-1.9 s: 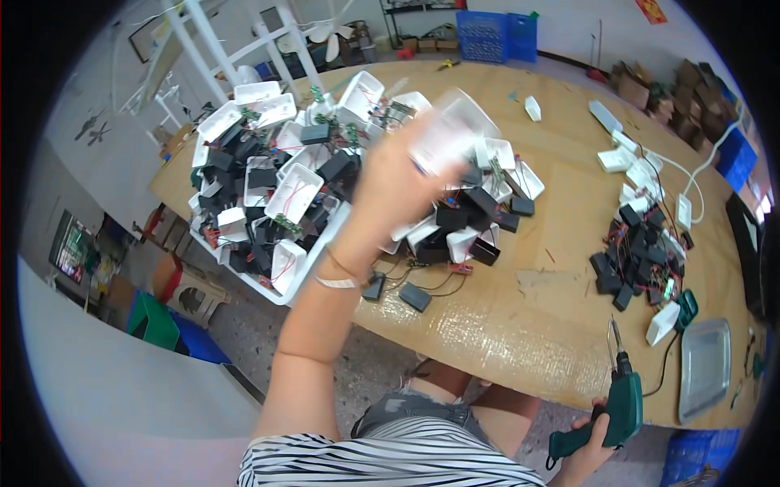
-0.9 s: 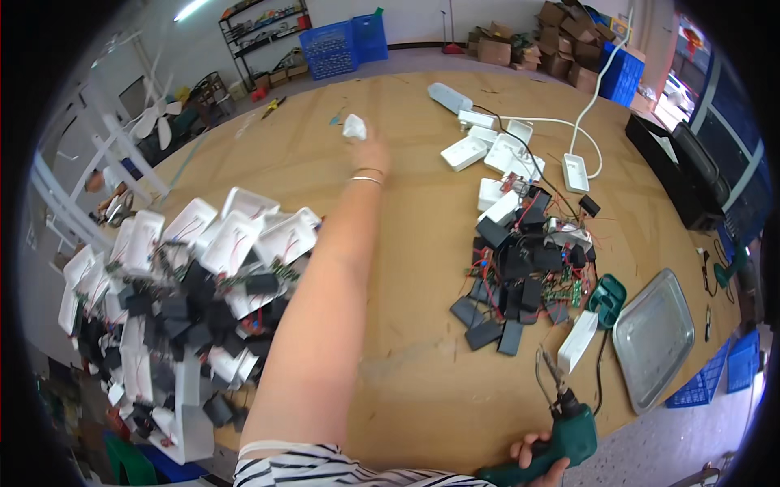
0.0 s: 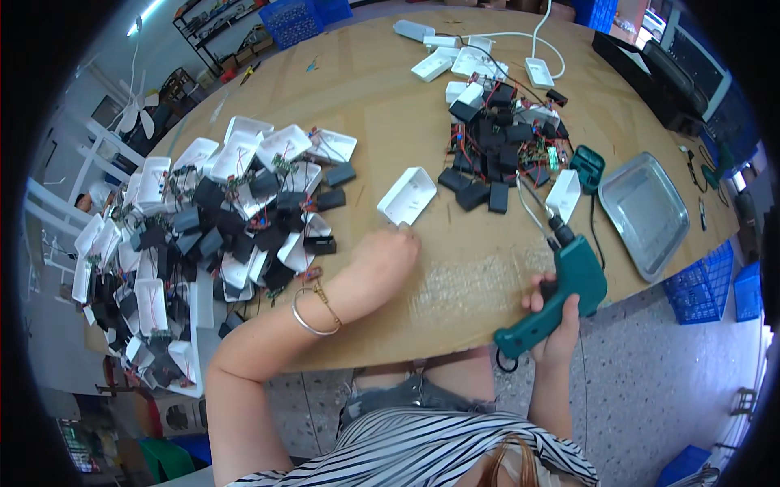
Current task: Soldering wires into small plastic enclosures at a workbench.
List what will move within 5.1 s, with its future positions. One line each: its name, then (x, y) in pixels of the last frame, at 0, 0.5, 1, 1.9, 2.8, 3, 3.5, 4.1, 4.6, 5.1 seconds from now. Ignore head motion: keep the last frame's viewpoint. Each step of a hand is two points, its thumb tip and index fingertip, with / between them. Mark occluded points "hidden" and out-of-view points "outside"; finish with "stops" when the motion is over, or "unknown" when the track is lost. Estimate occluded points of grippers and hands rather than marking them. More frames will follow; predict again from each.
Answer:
green soldering gun: (579, 275) (575, 273) (577, 271) (576, 270) (578, 268) (580, 271) (547, 291) (552, 305) (546, 300) (548, 307)
white plastic enclosure: (407, 197) (405, 236) stops
black box with wires and circuit board: hidden hidden (464, 135) (400, 170) (384, 175) (366, 186) (319, 269) (357, 322) (356, 326) hidden
left hand: (400, 252)/(400, 248) (455, 136)/(446, 123) (424, 123)/(430, 114) (390, 131)/(392, 127) (353, 187)/(341, 182) (340, 166)/(335, 166) (313, 240)/(319, 227) (356, 251)/(366, 254) (367, 282)/(359, 269) (417, 274)/(410, 267)
right hand: (580, 295)/(549, 274) (579, 290)/(550, 273) (576, 291)/(546, 272) (579, 284)/(548, 271) (582, 283)/(549, 270) (581, 289)/(548, 268) (545, 330)/(505, 284) (553, 333)/(516, 300) (551, 328)/(511, 299) (552, 334)/(512, 306)

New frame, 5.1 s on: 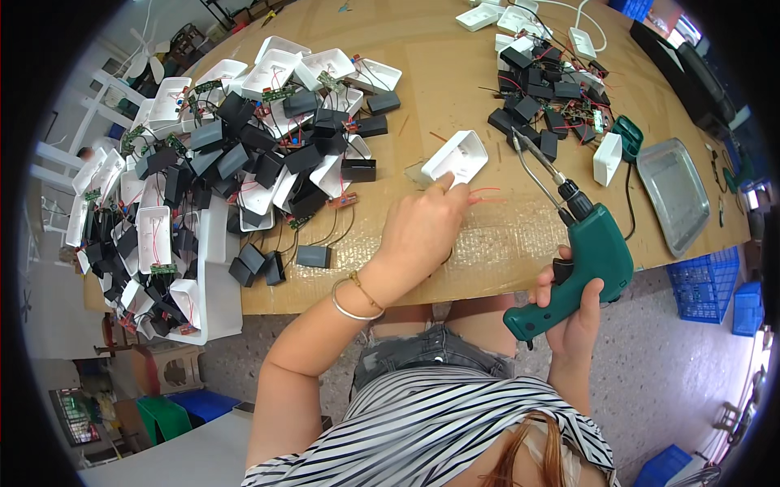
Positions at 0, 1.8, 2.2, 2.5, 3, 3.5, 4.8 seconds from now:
green soldering gun: (600, 252) (614, 274) (612, 274) (615, 278) (592, 313) (563, 312) (566, 305)
white plastic enclosure: (455, 161) (470, 215) (476, 213) (476, 203) stops
left hand: (466, 204)/(458, 197) (445, 207)/(438, 200) (466, 232)/(459, 224) (471, 228)/(472, 215) (467, 218)/(467, 214) (465, 231)/(463, 221) (471, 227)/(465, 219)
right hand: (603, 280)/(562, 248) (617, 301)/(580, 268) (617, 302)/(579, 266) (620, 306)/(583, 270) (569, 331)/(563, 298) (534, 325)/(541, 304) (536, 321)/(550, 294)

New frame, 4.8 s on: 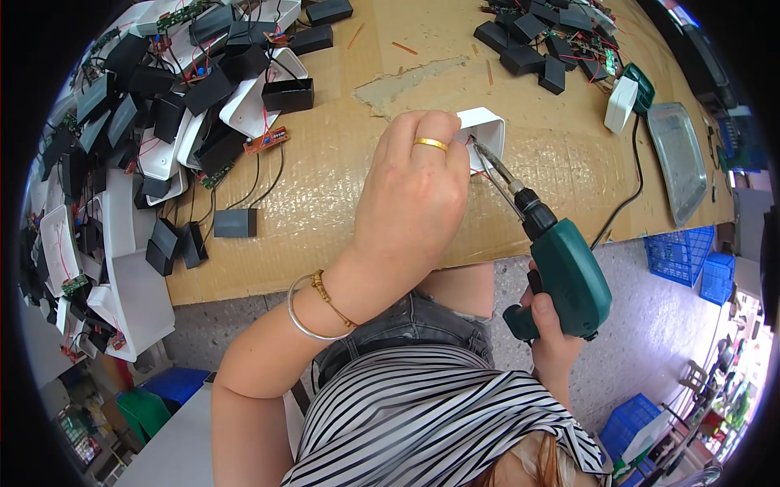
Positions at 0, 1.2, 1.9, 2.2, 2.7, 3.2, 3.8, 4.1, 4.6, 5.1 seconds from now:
green soldering gun: (572, 278) (580, 274) (579, 274) (581, 270) (581, 276) (598, 301) (591, 297) (578, 280) stops
right hand: (536, 297)/(549, 259) (541, 296)/(554, 264) (543, 299)/(561, 259) (542, 296)/(557, 261) (542, 299)/(560, 265) (562, 320)/(573, 279) (554, 316)/(562, 279) (543, 303)/(554, 272) stops

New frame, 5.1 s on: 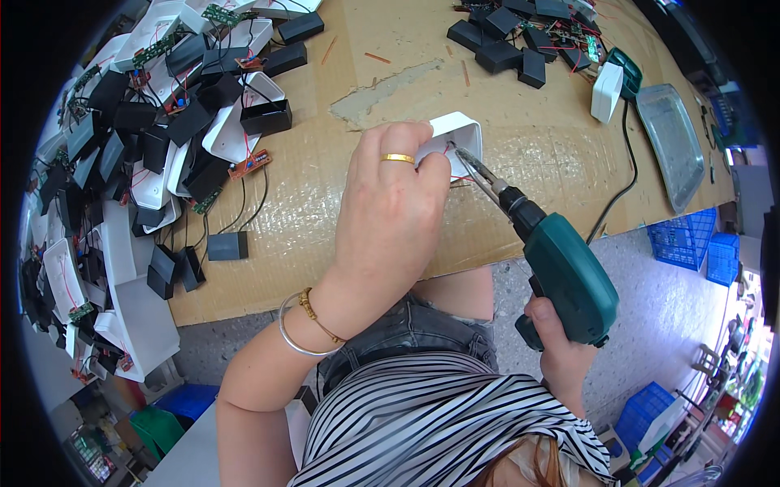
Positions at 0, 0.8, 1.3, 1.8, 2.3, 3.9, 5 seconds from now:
green soldering gun: (572, 276) (598, 293) (588, 293) (579, 292) (569, 276) (567, 264) (590, 294)
right hand: (532, 305)/(549, 271) (560, 316)/(570, 274) unknown

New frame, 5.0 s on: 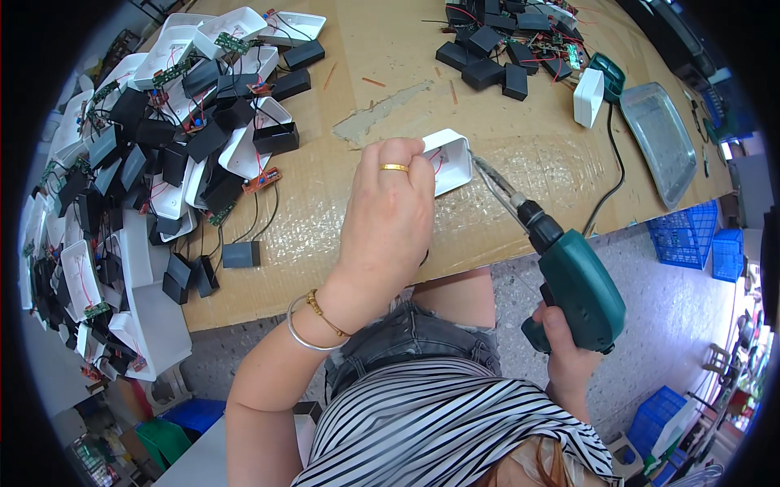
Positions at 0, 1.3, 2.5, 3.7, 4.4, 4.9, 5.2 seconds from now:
green soldering gun: (583, 289) (614, 216) (626, 176) (632, 196) (630, 191) (633, 181) (633, 207)
white plastic enclosure: (442, 162) (317, 43) (307, 49) stops
white plastic enclosure: hidden hidden (421, 102) (421, 128) stops
black box with wires and circuit board: hidden hidden hidden hidden outside (337, 224) (310, 218)
left hand: (418, 190)/(419, 176) (313, 89)/(284, 50) (421, 104)/(389, 66) outside unknown
right hand: (547, 309)/(559, 280) (601, 239)/(587, 209) (625, 199)/(595, 178) (636, 224)/(606, 198) (632, 212)/(602, 188) (633, 196)/(603, 174) (630, 226)/(601, 196)

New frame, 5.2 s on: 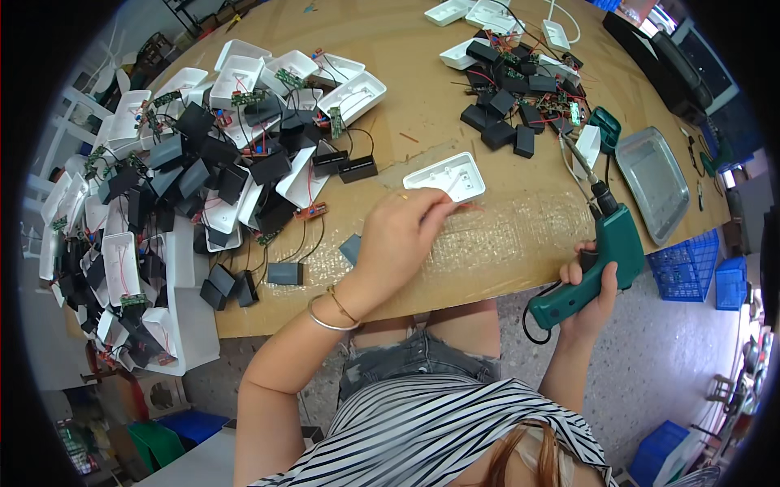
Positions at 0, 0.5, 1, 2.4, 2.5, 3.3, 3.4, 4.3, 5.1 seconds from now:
green soldering gun: (618, 247) (607, 274) (591, 306) (554, 306) (554, 306) (556, 305) (558, 306) (563, 317) (562, 324)
white plastic enclosure: (445, 180) (468, 209) (471, 210) stops
left hand: (444, 208)/(441, 203) (453, 207)/(451, 198) (458, 219)/(451, 219) (457, 216)/(452, 214) stops
right hand: (615, 263)/(592, 240) (604, 299)/(577, 272) (581, 334)/(558, 300) (525, 325)/(529, 307) (524, 326)/(528, 308) (527, 325)/(534, 304) (528, 325)/(536, 303) (534, 335)/(541, 310) (534, 341)/(539, 319)

